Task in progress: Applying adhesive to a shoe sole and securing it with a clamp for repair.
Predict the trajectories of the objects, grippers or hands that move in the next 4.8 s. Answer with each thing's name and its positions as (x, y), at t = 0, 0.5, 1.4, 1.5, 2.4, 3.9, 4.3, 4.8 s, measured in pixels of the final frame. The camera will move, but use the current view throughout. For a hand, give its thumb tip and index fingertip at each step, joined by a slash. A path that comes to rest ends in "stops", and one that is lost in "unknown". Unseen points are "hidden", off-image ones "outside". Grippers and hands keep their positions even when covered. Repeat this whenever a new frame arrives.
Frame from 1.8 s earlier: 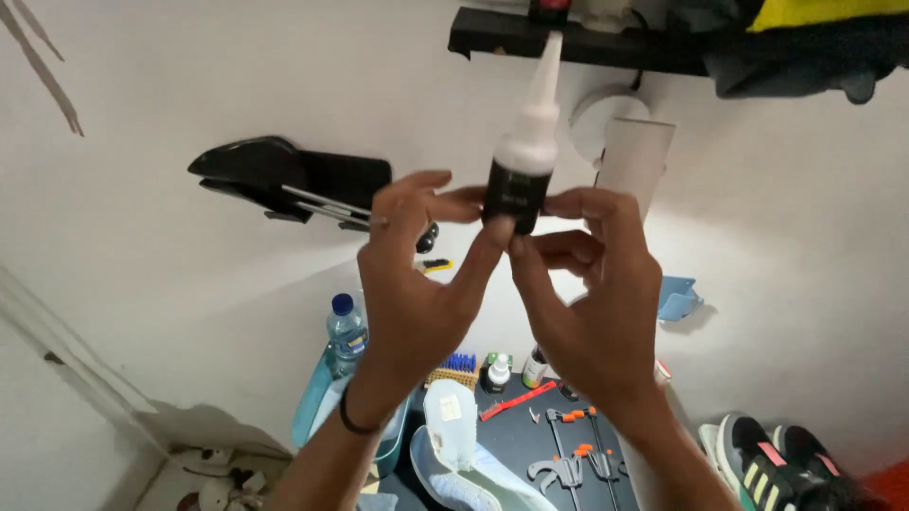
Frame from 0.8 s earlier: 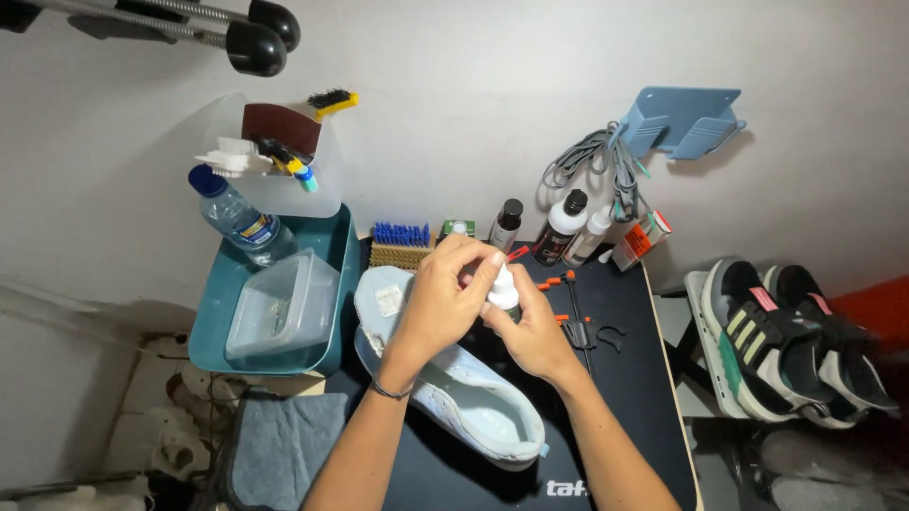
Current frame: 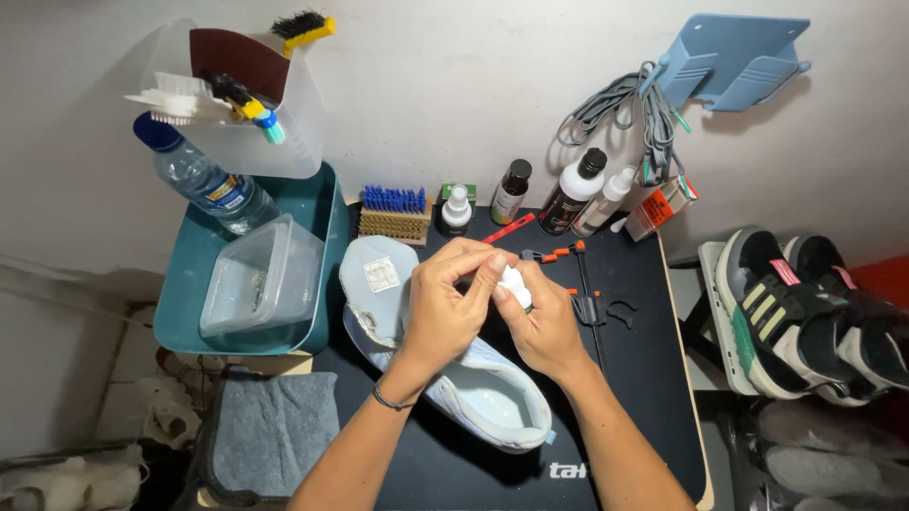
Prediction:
small glue bottle with dark label: (514, 290) (510, 295) (524, 292) (522, 294) (529, 288) (573, 263) (562, 271) (568, 316)
small white bottle cap: hidden hidden (505, 256) (502, 261) (487, 252) (497, 304) stops
left hand: (503, 252)/(513, 255) (507, 254)/(527, 259) (518, 257)/(520, 233) (515, 260)/(522, 247) (477, 237)/(486, 234) (502, 315)/(504, 298) (553, 465)/(503, 424) (495, 405)/(496, 393)
right hand: (495, 279)/(495, 278) (489, 284)/(491, 293) (504, 281)/(506, 275) (498, 285)/(504, 281) (507, 281)/(512, 268) (570, 253)/(558, 245) (557, 264)/(548, 252) (561, 335)/(577, 297)

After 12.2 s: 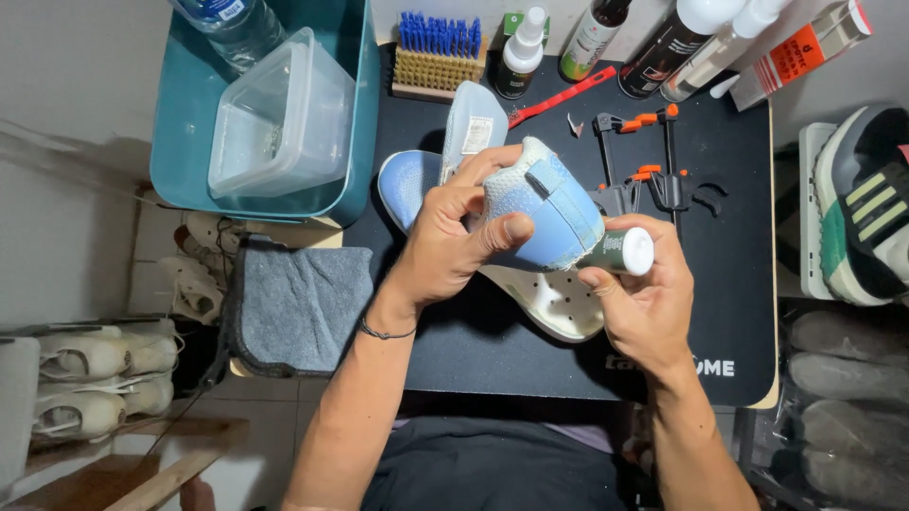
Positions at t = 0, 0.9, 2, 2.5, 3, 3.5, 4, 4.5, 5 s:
small glue bottle with dark label: (615, 251) (615, 247) (590, 278) (580, 269) (589, 260) (573, 278) (603, 251) (613, 269) (602, 271)
right hand: (582, 266)/(613, 224) (579, 263)/(612, 221) (553, 295)/(586, 255) (544, 275)/(580, 238) (545, 274)/(578, 242) (536, 290)/(570, 256) (555, 265)/(589, 231) (576, 278)/(614, 237) (567, 282)/(604, 240)

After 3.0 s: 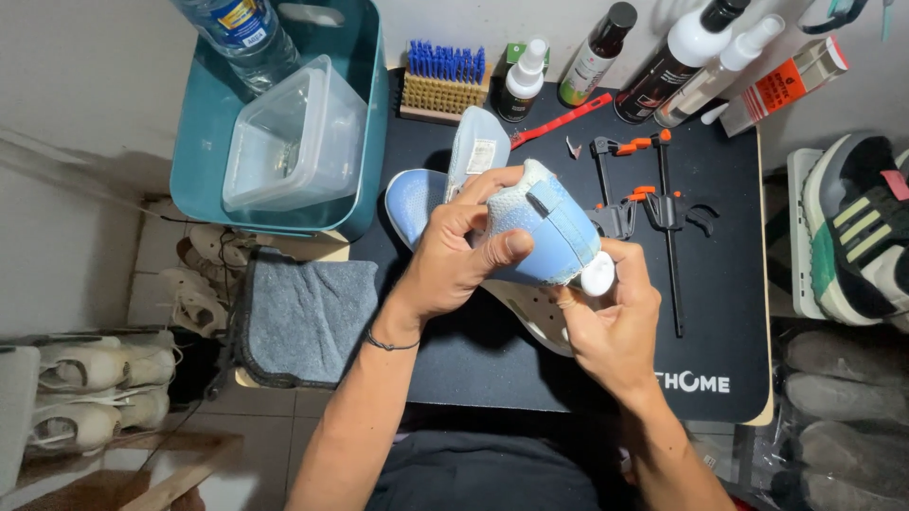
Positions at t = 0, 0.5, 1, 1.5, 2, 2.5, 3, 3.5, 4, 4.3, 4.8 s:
small glue bottle with dark label: (591, 275) (575, 293) (604, 267) (613, 284) (603, 286) (591, 290) (596, 307) (609, 283) (602, 302) (600, 315) (601, 305)
left hand: (533, 245)/(527, 245) (534, 243)/(528, 244) (531, 246)/(529, 246) (537, 247)/(534, 249) (538, 242)/(535, 244) (536, 244)/(535, 217) (529, 239)/(534, 190) (542, 246)/(542, 249) (544, 248)/(540, 254) (535, 242)/(549, 194) (544, 246)/(539, 250)
right hand: (548, 288)/(580, 259) (539, 303)/(572, 271) (558, 280)/(591, 248) (579, 292)/(615, 254) (570, 296)/(605, 256) (555, 301)/(592, 263) (568, 324)/(598, 282) (574, 294)/(609, 256) (570, 316)/(603, 276) (575, 331)/(602, 290) (568, 322)/(599, 280)

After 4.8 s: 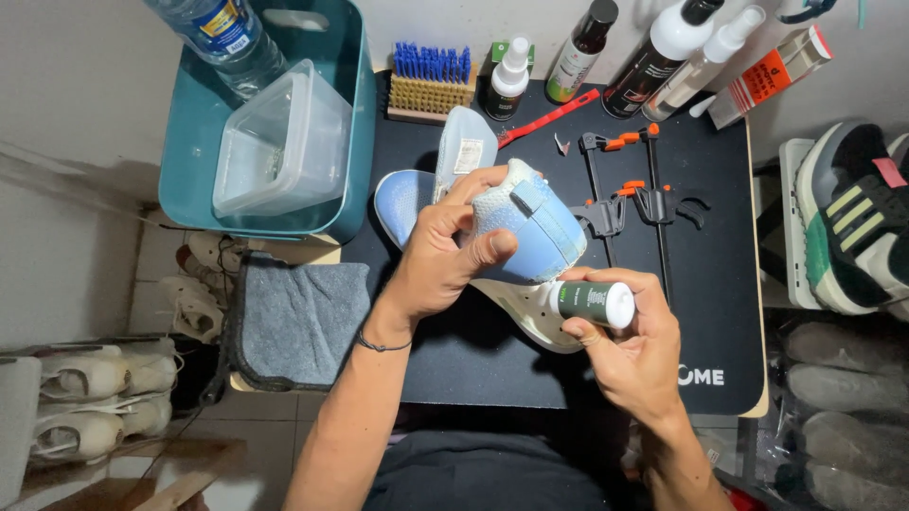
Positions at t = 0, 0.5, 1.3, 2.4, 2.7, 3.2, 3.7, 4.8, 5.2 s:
small glue bottle with dark label: (588, 301) (607, 287) (603, 294) (613, 294) (600, 298) (603, 291) (609, 286) (603, 287) (615, 294)
right hand: (556, 318)/(586, 276) (571, 296)/(604, 256) (571, 308)/(605, 267) (578, 308)/(613, 268) (564, 312)/(600, 271) (566, 307)/(601, 265) (576, 300)/(610, 259) (570, 310)/(604, 266) (579, 308)/(615, 267)

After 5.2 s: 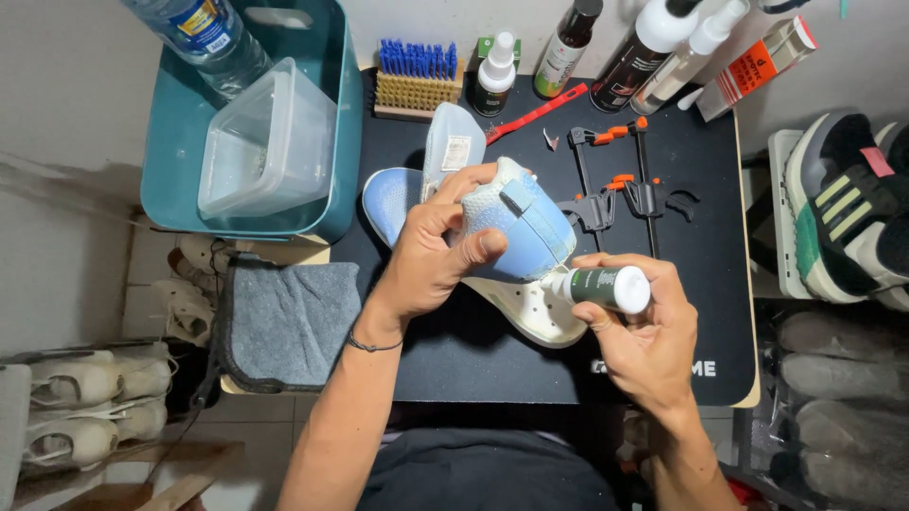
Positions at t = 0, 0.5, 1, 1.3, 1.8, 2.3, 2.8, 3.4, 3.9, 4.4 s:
small glue bottle with dark label: (604, 287) (608, 283) (590, 253) (591, 253) (591, 245) (602, 264) (570, 283) (574, 287) (589, 303) (597, 285)
right hand: (568, 302)/(604, 260) (572, 294)/(609, 255) (556, 264)/(588, 226) (553, 261)/(582, 224) (556, 260)/(585, 223) (570, 276)/(603, 236) (537, 303)/(564, 262) (550, 306)/(578, 263) (564, 321)/(594, 277) (563, 305)/(595, 264)

